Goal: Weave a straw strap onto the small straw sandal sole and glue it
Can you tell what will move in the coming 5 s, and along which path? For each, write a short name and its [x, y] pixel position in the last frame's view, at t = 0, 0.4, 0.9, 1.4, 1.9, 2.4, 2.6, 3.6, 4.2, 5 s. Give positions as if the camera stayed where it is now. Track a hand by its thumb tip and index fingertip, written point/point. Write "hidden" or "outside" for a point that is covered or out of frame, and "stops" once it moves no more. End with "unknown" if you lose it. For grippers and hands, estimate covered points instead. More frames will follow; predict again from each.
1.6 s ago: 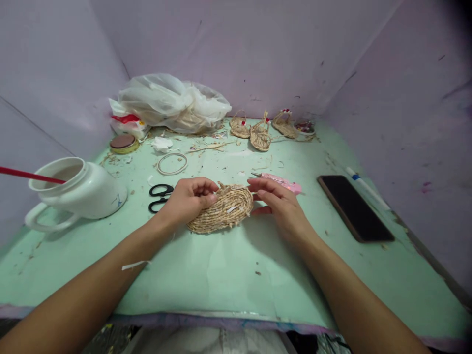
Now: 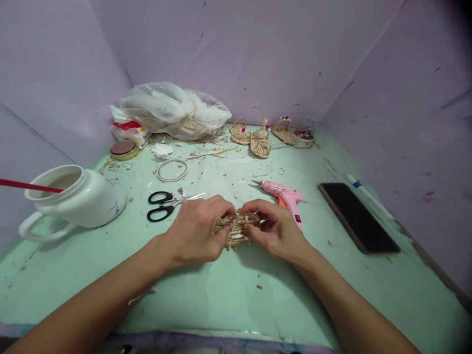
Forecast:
left hand: [223, 226]/[232, 219] [224, 225]/[233, 219] [223, 226]/[233, 220] [224, 227]/[234, 220] [225, 227]/[234, 222] [224, 228]/[233, 222] [224, 228]/[233, 223] [221, 225]/[229, 219] [223, 225]/[229, 219] [219, 219]/[225, 211]

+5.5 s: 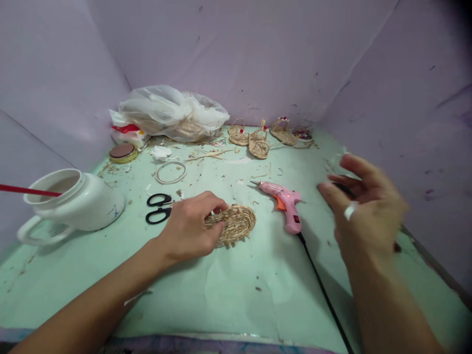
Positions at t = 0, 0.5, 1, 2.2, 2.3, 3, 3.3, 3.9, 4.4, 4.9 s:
woven straw sandal: [229, 225] [231, 229] [233, 229] [224, 222] [223, 219] [229, 193] [236, 212] [234, 217] [234, 217] [235, 205]
small white paper strip: [351, 210] [253, 268] stops
left hand: [218, 222]/[225, 214] [223, 226]/[229, 220] [223, 225]/[229, 220] [216, 219]/[216, 203] [212, 214]/[215, 201] [222, 211]/[214, 201] [230, 214]/[224, 217] [234, 225]/[230, 229] [235, 222]/[230, 227] [234, 221]/[229, 225]
right hand: [319, 183]/[329, 173] [241, 222]/[238, 215] [244, 222]/[243, 212] [247, 216]/[248, 212] [247, 216]/[249, 211] [249, 215]/[245, 201] [244, 214]/[239, 209] [235, 223]/[236, 221] [235, 221]/[236, 217] [240, 216]/[238, 217]

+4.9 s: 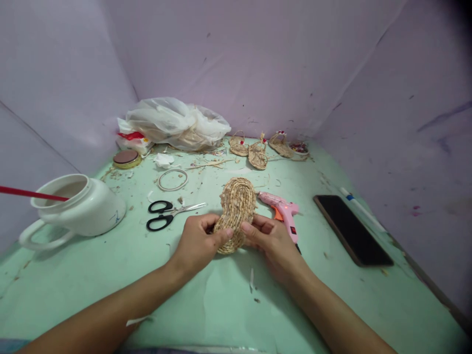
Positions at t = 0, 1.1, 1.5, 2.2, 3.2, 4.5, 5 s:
woven straw sandal: [236, 214] [217, 205] [219, 207] [221, 207] [221, 208] [230, 229] [232, 207]
pink hot glue gun: [282, 208] [282, 203] [273, 212] [271, 216] hidden [282, 205] [282, 205]
left hand: [236, 231]/[230, 235] [214, 218]/[209, 225] [215, 220]/[211, 227] [216, 222]/[214, 227] [216, 222]/[215, 227] [219, 239]/[216, 242] [226, 222]/[226, 220]
right hand: [242, 226]/[239, 226] [274, 224]/[269, 222] [267, 232]/[265, 234] [267, 238]/[268, 240] unknown

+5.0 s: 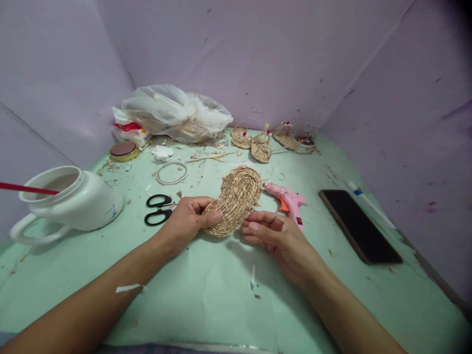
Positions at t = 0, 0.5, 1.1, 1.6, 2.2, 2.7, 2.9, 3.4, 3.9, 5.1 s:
woven straw sandal: [233, 202] [238, 216] [238, 222] [238, 224] [237, 221] [237, 211] [236, 213] [233, 217] stops
left hand: [227, 217]/[226, 215] [232, 217]/[229, 218] [238, 230]/[231, 232] [238, 231]/[228, 236] [238, 228]/[225, 231] [227, 219]/[223, 225] [226, 219]/[219, 225] [224, 224]/[216, 233] [225, 224]/[220, 236] [232, 224]/[229, 238]
right hand: [252, 222]/[251, 216] [247, 220]/[245, 216] [240, 224]/[240, 221] [239, 226]/[239, 222] [239, 224]/[239, 220] [255, 214]/[246, 214] [253, 218]/[246, 217] [247, 224]/[245, 236] [244, 223]/[245, 238] [244, 225]/[248, 242]

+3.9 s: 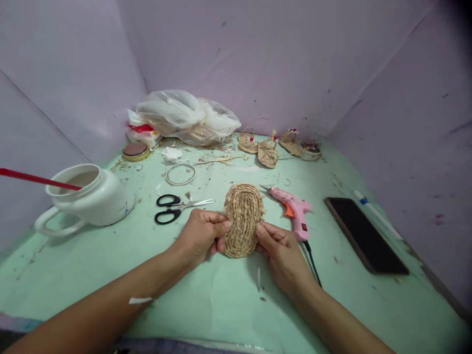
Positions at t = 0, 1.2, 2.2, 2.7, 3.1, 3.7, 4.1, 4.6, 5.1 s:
woven straw sandal: [242, 220] [245, 219] [245, 222] [245, 222] [243, 221] [238, 214] [236, 212] [231, 208] [222, 224]
pink hot glue gun: [293, 206] [293, 206] [293, 206] [293, 206] [293, 206] [293, 206] [302, 198] [335, 185] [329, 187]
left hand: [234, 226]/[229, 237] [240, 226]/[237, 239] [240, 228]/[234, 241] [240, 228]/[234, 241] [240, 225]/[231, 237] [238, 213]/[224, 220] [236, 212]/[222, 218] [232, 208]/[217, 214] [223, 219]/[229, 222]
right hand: [253, 226]/[252, 240] [252, 227]/[256, 244] [251, 229]/[262, 249] [251, 229]/[264, 249] [250, 230]/[260, 249] [308, 203]/[307, 226] [298, 213]/[300, 214] [325, 205]/[317, 192] [320, 211]/[311, 202]

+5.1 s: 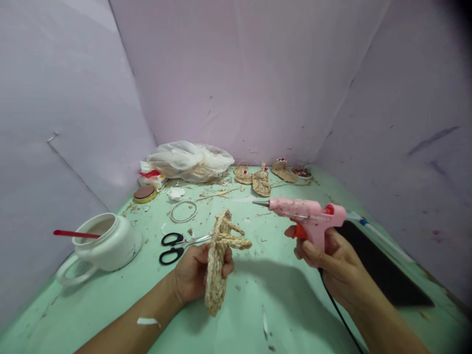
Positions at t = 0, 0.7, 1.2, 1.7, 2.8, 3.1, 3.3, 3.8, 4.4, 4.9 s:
woven straw sandal: [220, 261] [219, 265] [226, 260] [235, 271] [246, 275] [247, 284] [246, 294] [242, 301] stops
pink hot glue gun: [310, 217] [304, 221] [291, 228] stops
left hand: [220, 256]/[227, 258] [224, 253]/[241, 269] [229, 270]/[239, 291] [234, 264]/[241, 270] [245, 272]/[242, 272] [246, 270]/[239, 285] [239, 264]/[224, 286] [215, 239]/[216, 243] [216, 246]/[211, 253] [171, 205]/[165, 208]
right hand: [304, 241]/[298, 232] [294, 224]/[295, 232] [263, 242]/[265, 250] [266, 242]/[272, 234] [278, 248]/[272, 250] [266, 254]/[262, 246] [261, 254]/[253, 249] [259, 260]/[253, 262] [265, 244]/[262, 242] [260, 240]/[260, 241]

